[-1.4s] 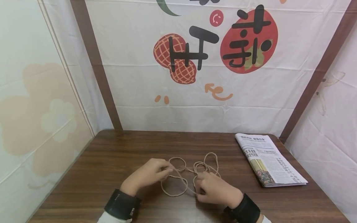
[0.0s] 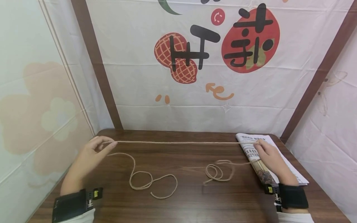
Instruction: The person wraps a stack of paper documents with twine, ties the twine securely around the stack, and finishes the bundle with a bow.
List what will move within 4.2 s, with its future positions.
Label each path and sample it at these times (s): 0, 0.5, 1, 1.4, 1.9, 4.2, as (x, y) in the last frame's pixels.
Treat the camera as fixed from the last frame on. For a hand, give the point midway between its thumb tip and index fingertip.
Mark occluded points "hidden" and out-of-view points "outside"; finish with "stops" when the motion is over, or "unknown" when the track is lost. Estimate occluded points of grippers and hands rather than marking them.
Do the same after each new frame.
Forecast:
beige twine: (185, 142) (185, 145) (186, 144) (186, 150) (183, 180) (193, 202)
left hand: (108, 144) (79, 143) (66, 145) (53, 143) unknown
right hand: (247, 146) (270, 143) (296, 150) (303, 151) (287, 148) (309, 157)

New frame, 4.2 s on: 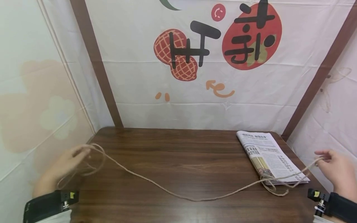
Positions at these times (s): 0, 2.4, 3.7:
beige twine: (192, 199) (195, 190) (191, 174)
left hand: (84, 149) (121, 167) (121, 172)
right hand: (310, 155) (283, 163) (241, 177)

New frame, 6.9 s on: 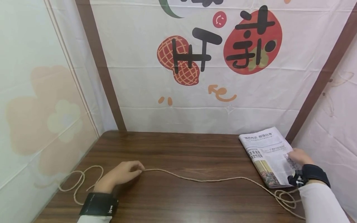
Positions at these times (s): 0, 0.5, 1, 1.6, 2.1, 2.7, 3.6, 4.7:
stack of folded newspapers: (271, 153) (270, 146) (262, 125) (233, 125) (207, 133) (203, 147) (198, 176) (195, 175)
left hand: (136, 170) (134, 165) (137, 159) (159, 143) (176, 142) (173, 146) (171, 169) (166, 172)

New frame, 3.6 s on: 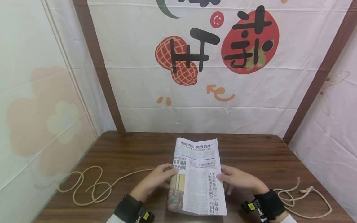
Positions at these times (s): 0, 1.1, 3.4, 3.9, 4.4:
beige twine: (148, 170) (148, 170) (158, 167) stops
left hand: (170, 168) (165, 172) (78, 168) unknown
right hand: (207, 171) (204, 171) (216, 167) stops

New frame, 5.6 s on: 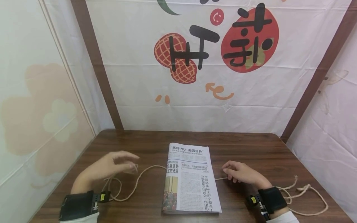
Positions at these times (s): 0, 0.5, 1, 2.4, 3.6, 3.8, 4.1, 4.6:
beige twine: (156, 166) (156, 166) hidden (158, 164) (186, 159) (194, 167) (190, 167) (190, 167)
left hand: (126, 159) (109, 166) unknown
right hand: (215, 169) (216, 169) (216, 170) (218, 167) (223, 166) (223, 166) (223, 166) (219, 162)

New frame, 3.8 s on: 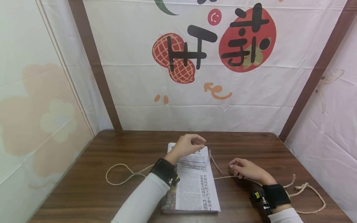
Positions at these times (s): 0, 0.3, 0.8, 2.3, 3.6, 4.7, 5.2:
beige twine: (192, 166) (189, 167) (189, 167) (185, 172) (192, 176) (186, 188) (192, 174)
left hand: (197, 144) (192, 147) (161, 146) (136, 151) (132, 149) (137, 154) (137, 155)
right hand: (222, 165) (222, 166) (217, 162) (191, 174) (247, 158) (187, 180) (211, 158)

